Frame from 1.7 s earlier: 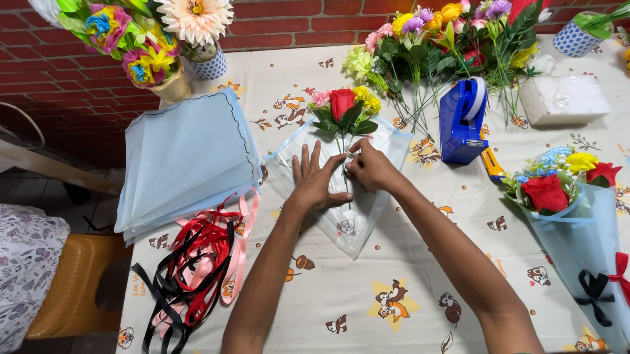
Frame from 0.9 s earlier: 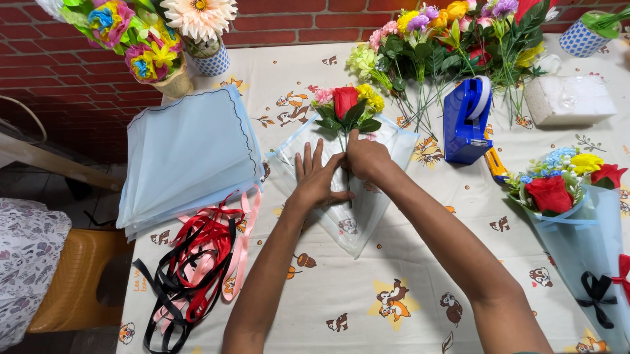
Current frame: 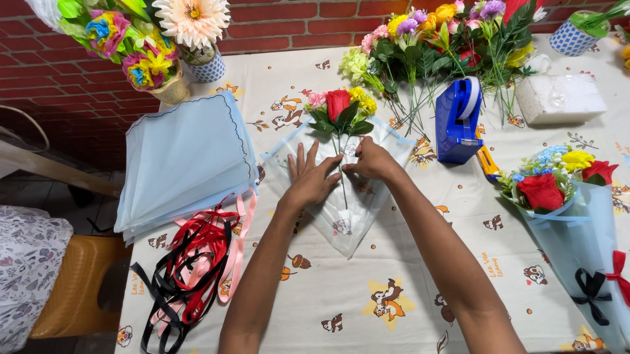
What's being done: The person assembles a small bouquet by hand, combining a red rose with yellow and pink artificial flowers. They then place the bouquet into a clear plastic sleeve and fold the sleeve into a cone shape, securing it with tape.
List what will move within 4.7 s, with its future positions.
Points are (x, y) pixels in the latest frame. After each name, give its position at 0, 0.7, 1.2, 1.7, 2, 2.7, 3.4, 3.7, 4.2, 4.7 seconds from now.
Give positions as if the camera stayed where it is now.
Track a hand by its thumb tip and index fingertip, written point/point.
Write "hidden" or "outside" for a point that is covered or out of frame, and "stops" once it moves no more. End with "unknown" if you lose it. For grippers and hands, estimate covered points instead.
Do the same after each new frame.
left hand: (343, 174)/(341, 158) (338, 166)/(340, 154) (344, 168)/(313, 134) (346, 166)/(304, 129) stops

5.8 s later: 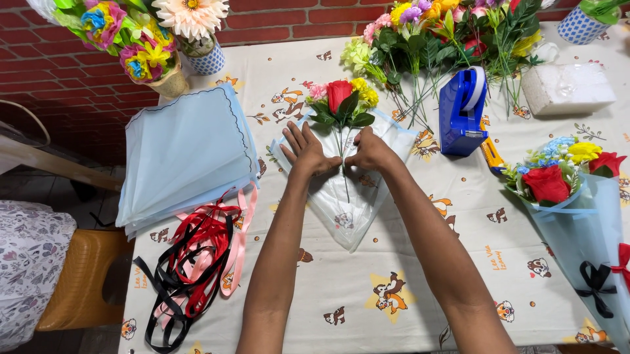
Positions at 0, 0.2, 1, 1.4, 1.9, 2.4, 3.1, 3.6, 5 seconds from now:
left hand: (345, 163)/(302, 124) (346, 162)/(303, 123) (335, 160)/(302, 122) (322, 149)/(313, 121) (360, 208)/(366, 203) (380, 256)/(382, 217) (360, 252)/(361, 222) (357, 243)/(352, 235) (339, 237)/(338, 232)
right hand: (341, 165)/(358, 144) (342, 165)/(358, 145) (354, 162)/(359, 144) (354, 152)/(358, 139) (391, 134)/(386, 128) (393, 176)/(386, 146) (402, 170)/(394, 145) (416, 160)/(399, 148) (398, 134)/(398, 144)

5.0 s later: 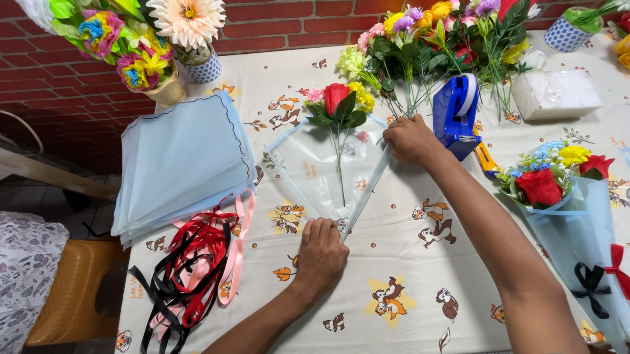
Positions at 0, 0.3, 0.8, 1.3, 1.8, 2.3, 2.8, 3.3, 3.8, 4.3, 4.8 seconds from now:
left hand: (336, 241)/(335, 235) (337, 242)/(333, 236) (335, 240)/(332, 236) (334, 247)/(348, 217) (335, 247)/(350, 217) (334, 246)/(350, 216) (341, 241)/(351, 218) (343, 246)/(346, 230) (341, 245)/(336, 241) (346, 239)/(341, 236) (344, 237)/(356, 208)
right hand: (392, 139)/(392, 148) (395, 136)/(388, 138) (393, 133)/(387, 127) (396, 131)/(393, 125) (373, 200)/(365, 173) (385, 161)/(383, 141) (365, 166)/(386, 138) stops

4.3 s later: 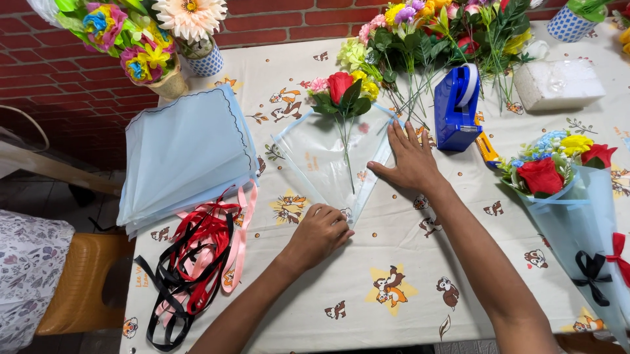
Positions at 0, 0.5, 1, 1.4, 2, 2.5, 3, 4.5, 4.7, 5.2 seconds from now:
left hand: (349, 234)/(344, 230) (347, 231)/(359, 202) (351, 238)/(367, 176) stops
right hand: (366, 164)/(388, 128) (366, 163)/(388, 128) (366, 163)/(388, 128) (386, 154)/(406, 117) (466, 125)/(469, 124) (470, 121)/(470, 128) (465, 135)/(467, 142) (369, 168)/(369, 165) (371, 168)/(370, 165) (369, 169)/(369, 153)

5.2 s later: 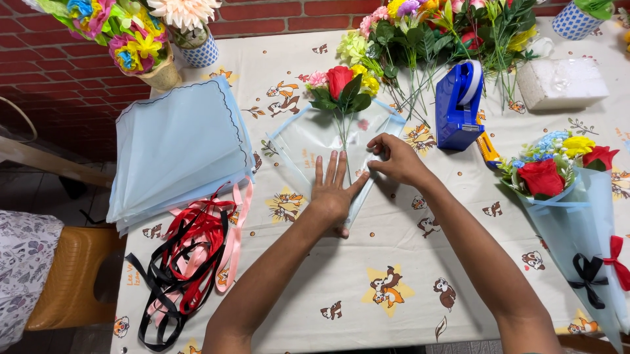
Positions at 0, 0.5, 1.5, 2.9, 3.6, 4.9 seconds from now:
left hand: (349, 239)/(368, 173) (348, 239)/(367, 174) (346, 241)/(366, 174) (347, 240)/(366, 174) (346, 240)/(367, 174) (342, 235)/(342, 227)
right hand: (369, 165)/(369, 149) (370, 161)/(371, 150) (371, 163)/(371, 152) (368, 157)/(371, 152) (365, 160)/(371, 154) (357, 226)/(355, 222)

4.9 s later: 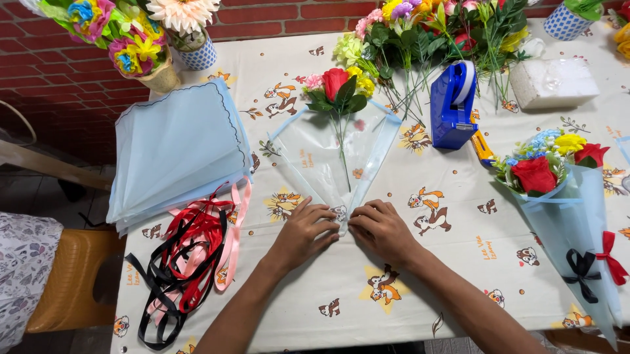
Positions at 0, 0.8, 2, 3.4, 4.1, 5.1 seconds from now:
left hand: (338, 237)/(338, 229) (338, 236)/(338, 229) (342, 231)/(337, 230) (342, 230)/(337, 226) (340, 229)/(336, 227) (336, 228)/(324, 205)

